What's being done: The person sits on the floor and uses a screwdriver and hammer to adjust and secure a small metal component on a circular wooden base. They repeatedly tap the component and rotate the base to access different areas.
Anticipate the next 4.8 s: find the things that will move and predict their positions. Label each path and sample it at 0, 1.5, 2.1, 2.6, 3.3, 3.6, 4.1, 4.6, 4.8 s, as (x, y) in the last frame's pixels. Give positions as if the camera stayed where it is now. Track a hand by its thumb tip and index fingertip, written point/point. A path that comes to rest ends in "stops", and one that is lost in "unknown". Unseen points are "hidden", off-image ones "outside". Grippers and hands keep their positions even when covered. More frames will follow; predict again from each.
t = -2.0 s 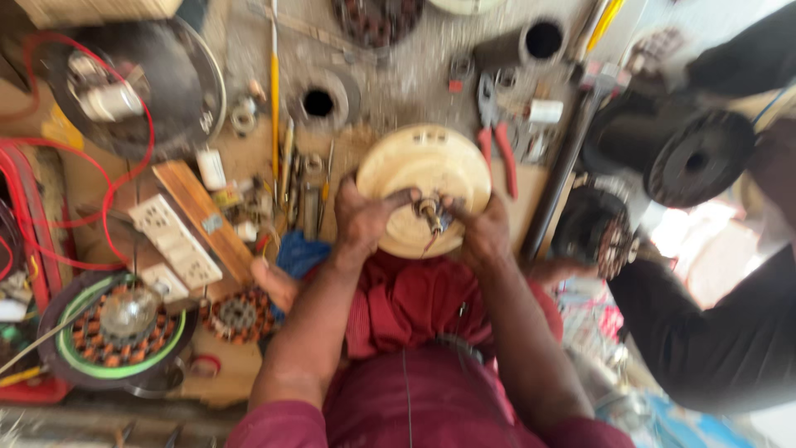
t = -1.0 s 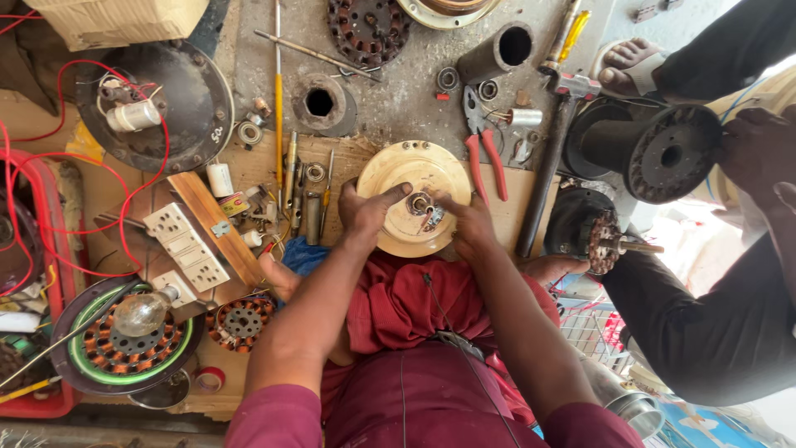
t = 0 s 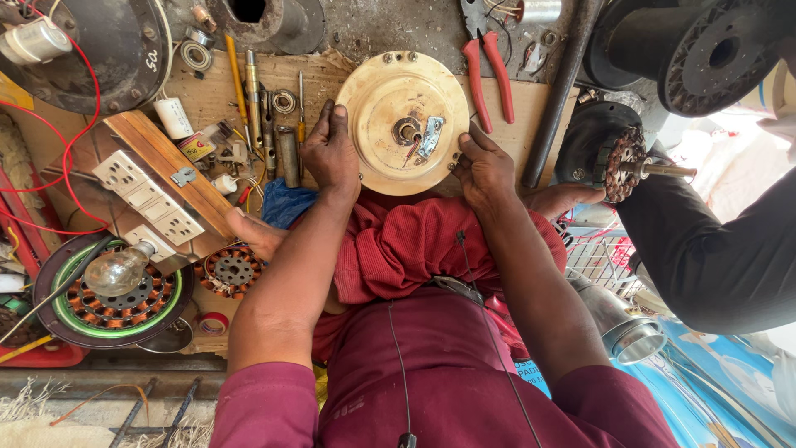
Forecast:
yellow-handled screwdriver: outside outside outside (644, 41) (482, 172) (475, 181) (467, 191) (491, 157) (493, 152)
left hand: (341, 107)/(331, 98) (372, 106)/(337, 98) (384, 117)/(331, 96) (391, 123)/(336, 97) (394, 124)/(332, 105) stops
right hand: (465, 136)/(462, 124) (507, 109)/(509, 105) outside (611, 78)/(610, 67) (470, 172)/(468, 160) (465, 176)/(463, 166) (461, 178)/(457, 172) (477, 161)/(474, 153) (478, 160)/(473, 151)

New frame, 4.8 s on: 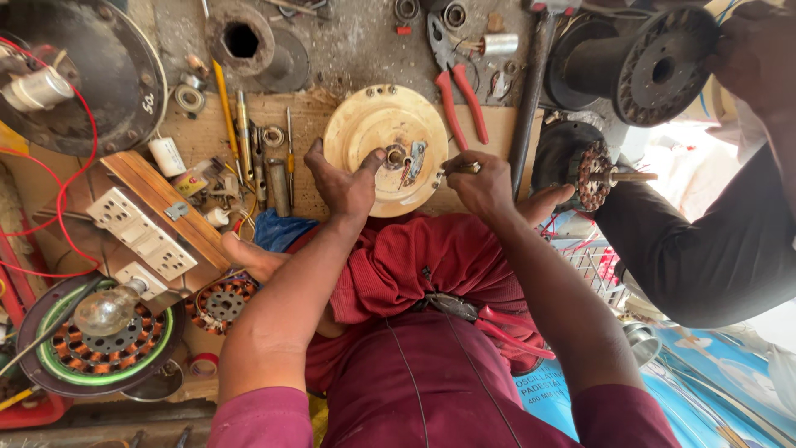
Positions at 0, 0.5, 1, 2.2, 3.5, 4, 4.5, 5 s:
cream round fan motor housing: (386, 151) (383, 147) (379, 139) (372, 132) (381, 144) (378, 128) (379, 152) (403, 190)
yellow-handled screwdriver: (466, 167) (457, 170) (443, 186) (432, 79) (399, 62) stops
left hand: (378, 151)/(322, 138) (372, 148)/(336, 150) (367, 136)/(339, 128) (362, 135)/(340, 127) (367, 147)/(344, 140) (360, 128)/(341, 120) (366, 163)/(345, 151) (371, 161)/(372, 172)
right hand: (454, 176)/(449, 169) (461, 166)/(455, 134) (393, 124)/(399, 108) (391, 121)/(398, 112) (387, 127)/(399, 104) (399, 129)/(407, 106) (397, 154)/(406, 139) (416, 157)/(420, 171)

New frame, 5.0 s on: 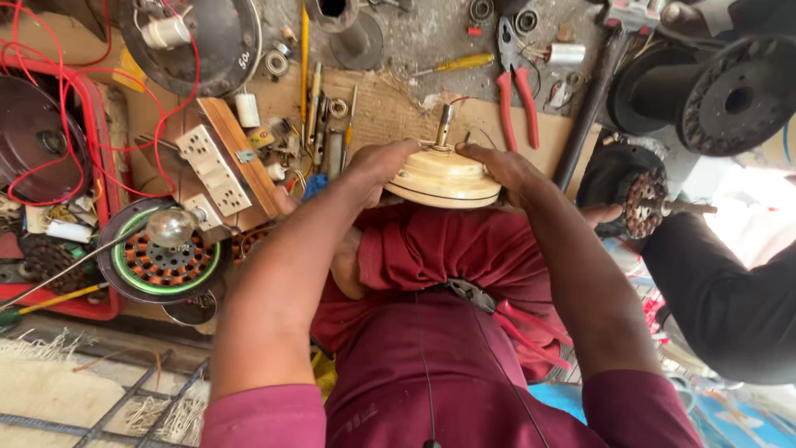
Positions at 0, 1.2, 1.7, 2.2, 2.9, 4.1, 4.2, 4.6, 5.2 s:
cream round fan motor housing: (442, 172) (435, 176) (428, 141) (433, 137) (431, 122) (442, 164) (442, 166) (442, 167) (438, 153)
left hand: (417, 136)/(416, 149) (407, 146)/(404, 162) (406, 140)/(400, 132) (414, 123)/(394, 118) (422, 116)/(414, 106) (428, 135)/(410, 154) (427, 139)/(410, 157) (425, 141)/(409, 160) (416, 139)/(410, 138)
right hand: (460, 142)/(461, 160) (497, 109)/(484, 125) (480, 128)/(474, 108) (470, 115)/(474, 115) (449, 114)/(463, 109) (458, 131)/(467, 125) (451, 118)/(444, 104) (442, 120)/(456, 116) (497, 139)/(488, 136)

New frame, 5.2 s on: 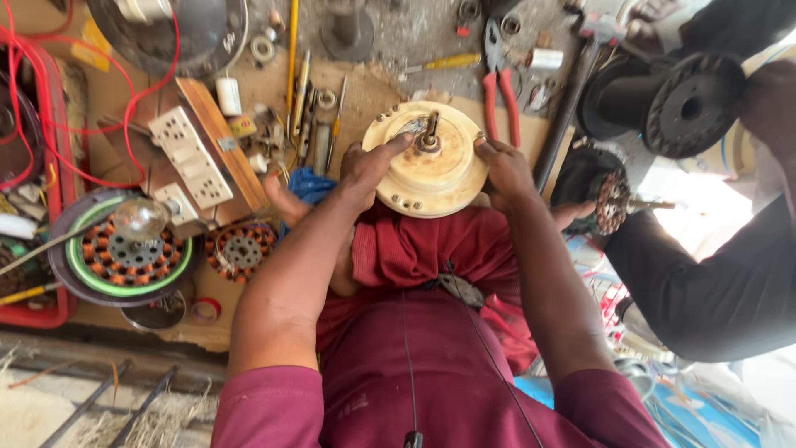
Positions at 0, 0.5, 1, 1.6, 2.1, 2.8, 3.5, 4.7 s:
cream round fan motor housing: (425, 158) (420, 140) (428, 140) (427, 144) (425, 141) (422, 132) stops
left hand: (407, 143)/(398, 143) (393, 131)/(379, 122) (375, 118)/(371, 116) (377, 119)/(372, 126) (351, 96)/(353, 100) (262, 60)/(262, 55) (275, 78)/(276, 79) (280, 115)/(281, 107)
right hand: (480, 145)/(471, 143) (473, 158)/(471, 133) (480, 132)/(475, 133) (478, 136)/(475, 133) (485, 133)/(477, 132) (492, 126)/(491, 137) stops

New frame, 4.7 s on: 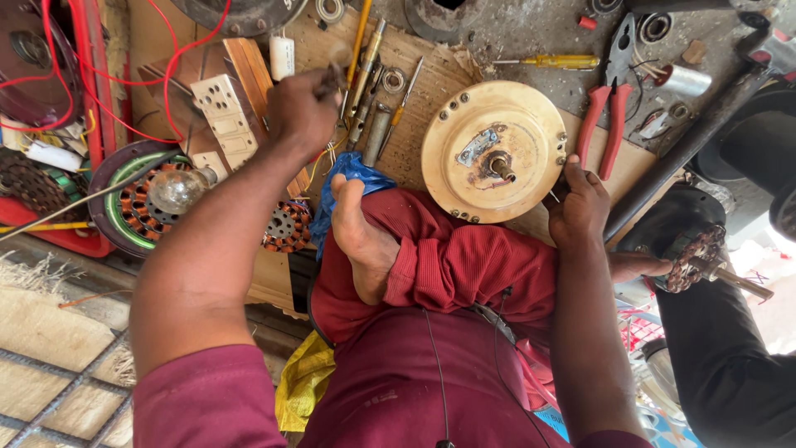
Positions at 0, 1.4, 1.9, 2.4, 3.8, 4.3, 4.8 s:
metal key ring with keys: (330, 77) (313, 76) (312, 68) stops
left hand: (332, 95)/(335, 84) (302, 108)/(307, 100) (313, 140)/(312, 129) (309, 136)/(315, 114) (327, 119)/(313, 128) (322, 121)/(305, 126) (239, 97)/(255, 120)

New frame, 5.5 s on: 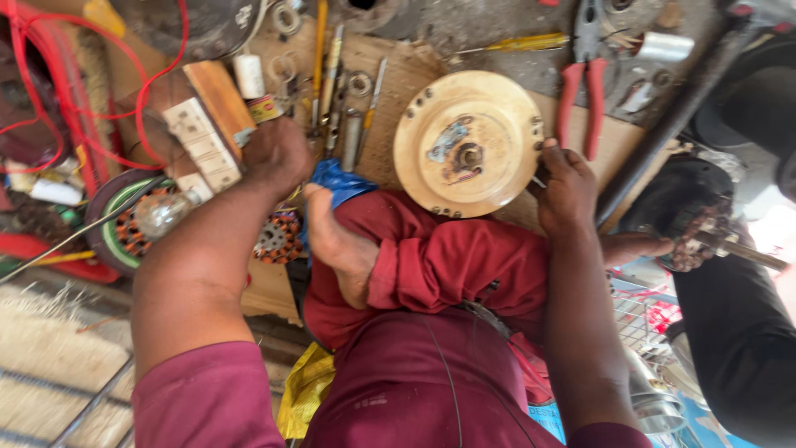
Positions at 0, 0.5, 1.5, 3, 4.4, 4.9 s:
cream round fan motor housing: (468, 143) (468, 143) (460, 146) (469, 142) (483, 108) (493, 82)
left hand: (297, 149)/(289, 147) (301, 138)/(290, 138) (385, 143)/(384, 133) (396, 113)/(407, 107) (417, 120)/(402, 118) unknown
right hand: (552, 140)/(542, 150) (565, 143)/(557, 149) (538, 134)/(538, 130) (556, 125)/(567, 117) (585, 90)/(582, 77) (540, 111)/(543, 93)

